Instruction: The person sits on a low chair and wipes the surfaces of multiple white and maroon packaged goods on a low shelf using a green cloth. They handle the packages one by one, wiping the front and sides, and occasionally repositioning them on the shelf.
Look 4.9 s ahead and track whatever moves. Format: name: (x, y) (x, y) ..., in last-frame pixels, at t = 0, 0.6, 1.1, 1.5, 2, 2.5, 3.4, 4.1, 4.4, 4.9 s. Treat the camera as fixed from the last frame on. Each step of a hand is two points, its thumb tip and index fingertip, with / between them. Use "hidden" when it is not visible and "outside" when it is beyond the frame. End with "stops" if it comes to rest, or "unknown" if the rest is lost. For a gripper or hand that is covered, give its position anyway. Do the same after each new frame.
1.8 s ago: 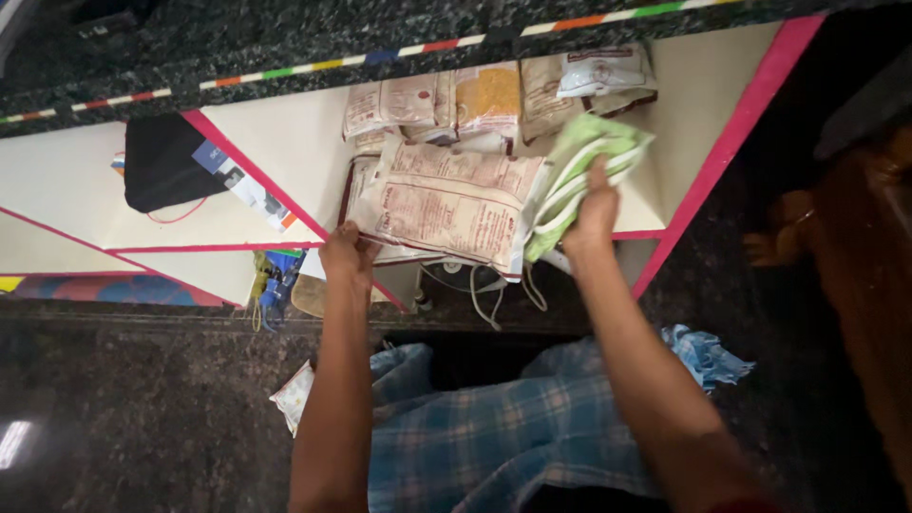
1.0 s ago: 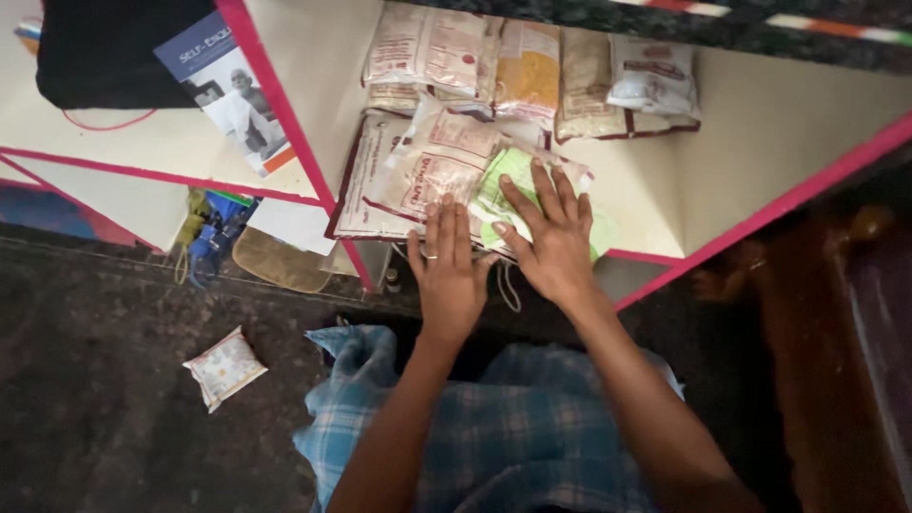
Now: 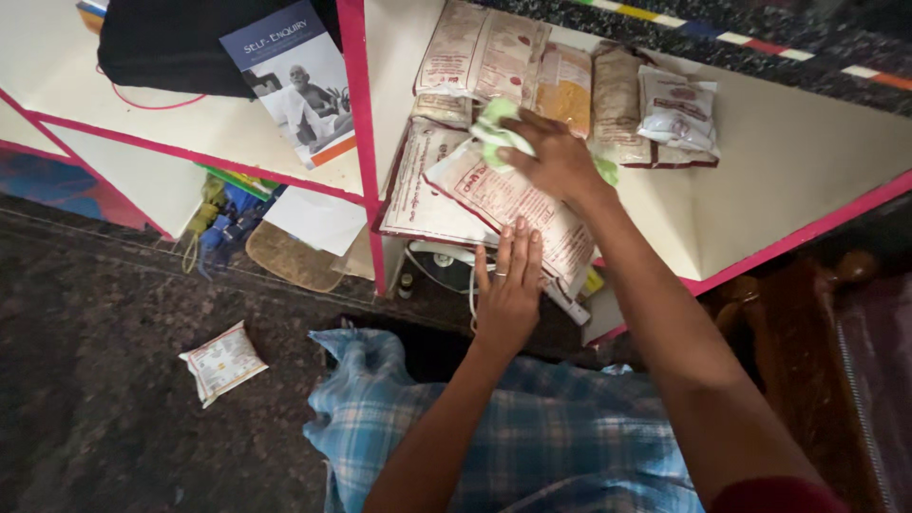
green cloth: (506, 131) (599, 212) (571, 232) (584, 239) (595, 228) (605, 218) (573, 222) (603, 232) stops
white and maroon flour packet with bowl picture: (513, 208) (511, 197) (529, 195) (536, 197) (540, 200) (533, 198) (560, 209) stops
left hand: (542, 275)/(533, 234) (540, 283)/(528, 238) (537, 284)/(518, 258) (535, 283)/(508, 238) (547, 288)/(522, 243) (555, 299)/(523, 237) (541, 287)/(514, 242) (536, 286)/(507, 240) (533, 286)/(509, 245) (539, 283)/(491, 240)
right hand: (495, 157)/(496, 125) (580, 235)/(607, 202) (539, 261)/(547, 218) (548, 259)/(560, 219) (562, 249)/(576, 211) (584, 230)/(599, 202) (548, 242)/(561, 206) (618, 220)/(599, 212) (626, 219)/(604, 209) (624, 215)/(603, 213)

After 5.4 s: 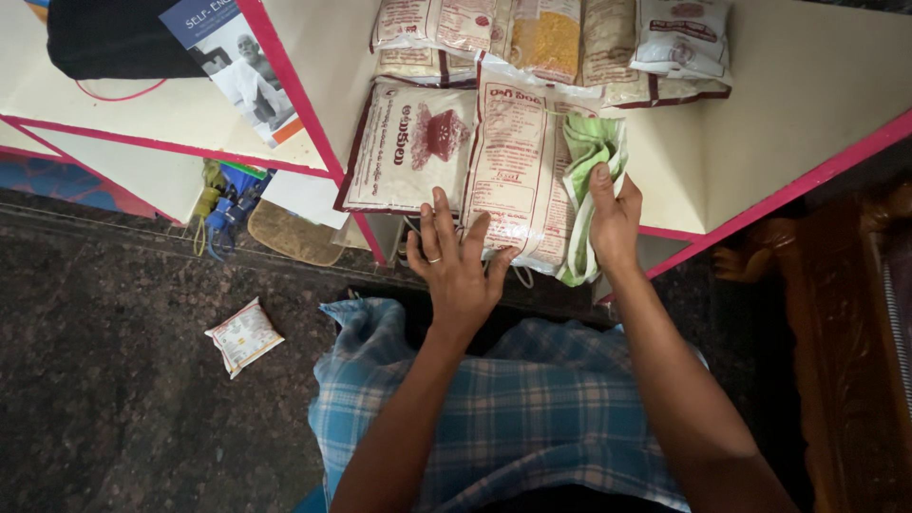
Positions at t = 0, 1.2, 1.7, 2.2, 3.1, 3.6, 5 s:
green cloth: (587, 182) (537, 214) (536, 212) (540, 210) (560, 175) (551, 178) (534, 198)
right hand: (600, 167)/(583, 164) (490, 238)/(492, 197) (496, 235)/(497, 191) (495, 233)/(498, 188) (537, 196)/(553, 157) (529, 203)/(543, 163) (493, 220)/(501, 180)

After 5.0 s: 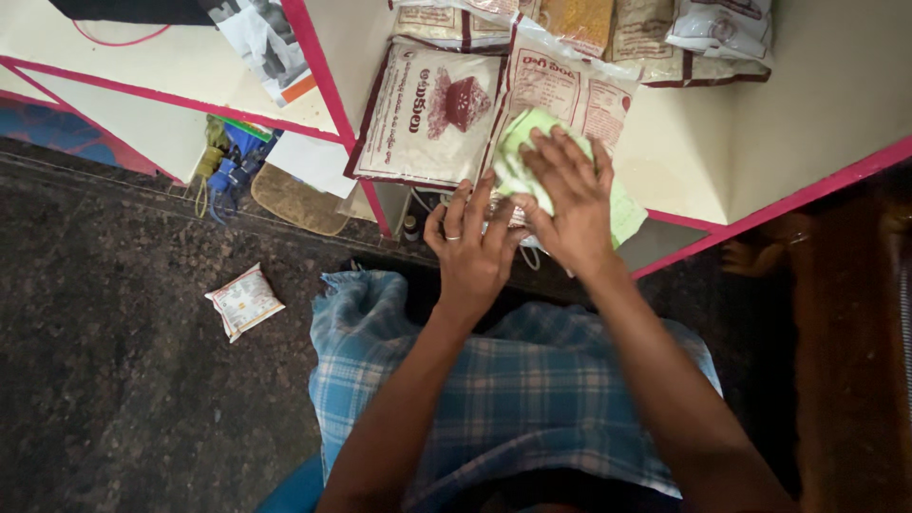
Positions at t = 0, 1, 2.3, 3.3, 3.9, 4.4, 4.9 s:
green cloth: (559, 174) (561, 178) (559, 142) (600, 193) (688, 222) (728, 226) (727, 218)
white and maroon flour packet with bowl picture: (556, 131) (558, 134) (554, 158) (560, 160) (634, 131) (636, 120) (629, 142)
left hand: (521, 229)/(508, 202) (519, 228)/(505, 208) (524, 224)/(507, 196) (548, 176)/(507, 145) (629, 117)/(634, 86) (636, 161)/(661, 151) (626, 200)/(630, 146)
right hand: (513, 195)/(525, 152) (519, 212)/(524, 168) (523, 160)/(547, 110) (601, 189)/(618, 164) (728, 209)/(691, 202) (773, 220)/(732, 209) (771, 206)/(729, 201)

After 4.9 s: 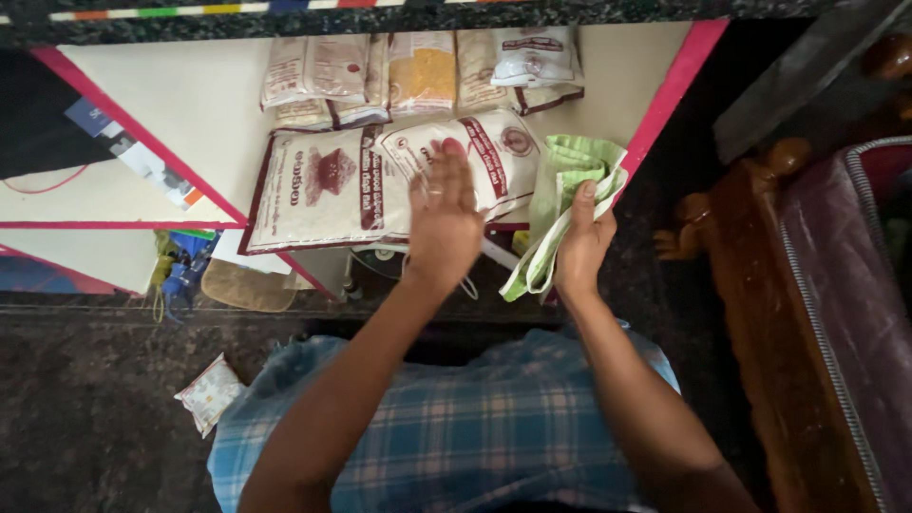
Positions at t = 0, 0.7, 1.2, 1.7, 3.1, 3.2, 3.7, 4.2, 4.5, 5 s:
green cloth: (564, 207) (532, 174) (488, 166) (524, 182) (480, 141) (516, 144) (443, 192) (539, 192) (438, 225) (525, 182)
left hand: (481, 214)/(463, 168) (416, 193)/(400, 157) (400, 196)/(374, 158) (400, 194)/(374, 157) (407, 192)/(372, 164) (406, 192)/(369, 161) (402, 198)/(375, 164) (398, 201)/(380, 170) stops
right hand: (589, 187)/(566, 191) (536, 156)/(533, 160) (433, 162)/(448, 131) (485, 151)/(508, 126) (401, 125)/(417, 124) (435, 115)/(452, 112) (402, 209)/(398, 169) (492, 169)/(508, 140) (394, 237)/(391, 203) (479, 163)/(490, 135)

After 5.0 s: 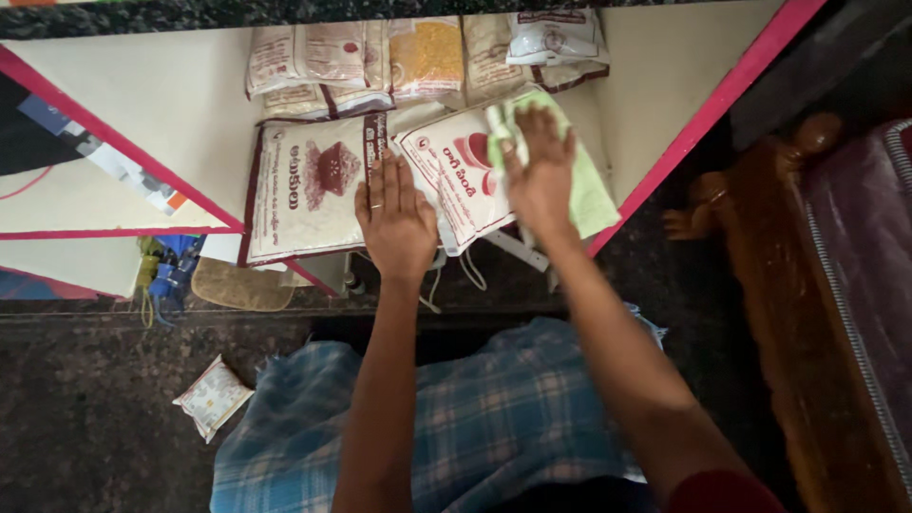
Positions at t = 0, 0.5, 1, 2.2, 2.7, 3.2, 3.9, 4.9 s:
green cloth: (553, 164) (535, 161) (484, 189) (563, 162) (488, 174) (492, 224) (557, 157) (480, 188)
right hand: (502, 146)/(514, 114) (469, 157)/(479, 126) (434, 205)/(432, 165) (509, 127)/(526, 95) (432, 189)/(423, 149) (453, 251)/(443, 217) (499, 131)/(512, 104) (426, 201)/(428, 163)

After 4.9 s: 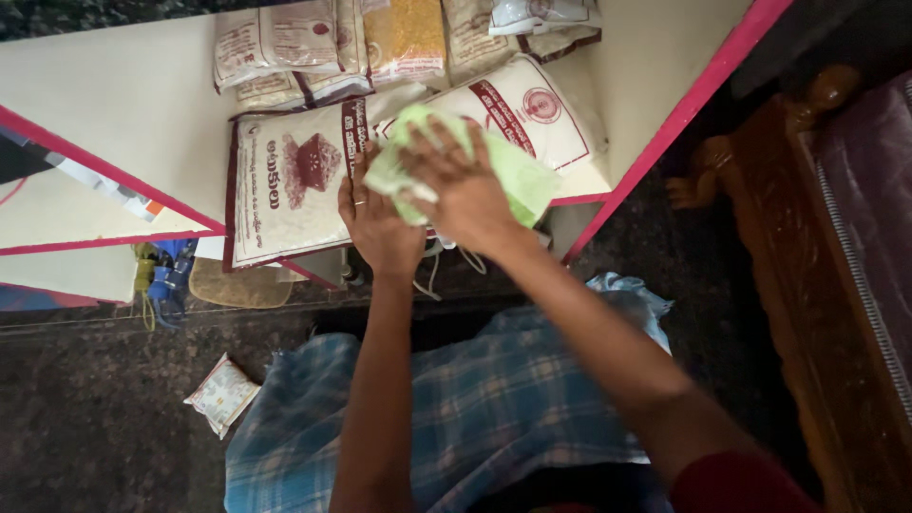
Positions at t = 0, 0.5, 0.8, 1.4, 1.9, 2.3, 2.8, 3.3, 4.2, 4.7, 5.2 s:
green cloth: (463, 168) (568, 131) (468, 170) (553, 134) (502, 138) (519, 151) (554, 129) (462, 191) (533, 123) (470, 201) (552, 159)
right hand: (407, 186)/(406, 145) (511, 91)/(530, 63) (413, 192)/(414, 149) (490, 108)/(509, 74) (433, 148)/(440, 108) (452, 149)/(460, 112) (490, 111)/(502, 77) (409, 218)/(401, 180) (463, 122)/(470, 95) (419, 226)/(417, 182) (493, 170)/(506, 124)

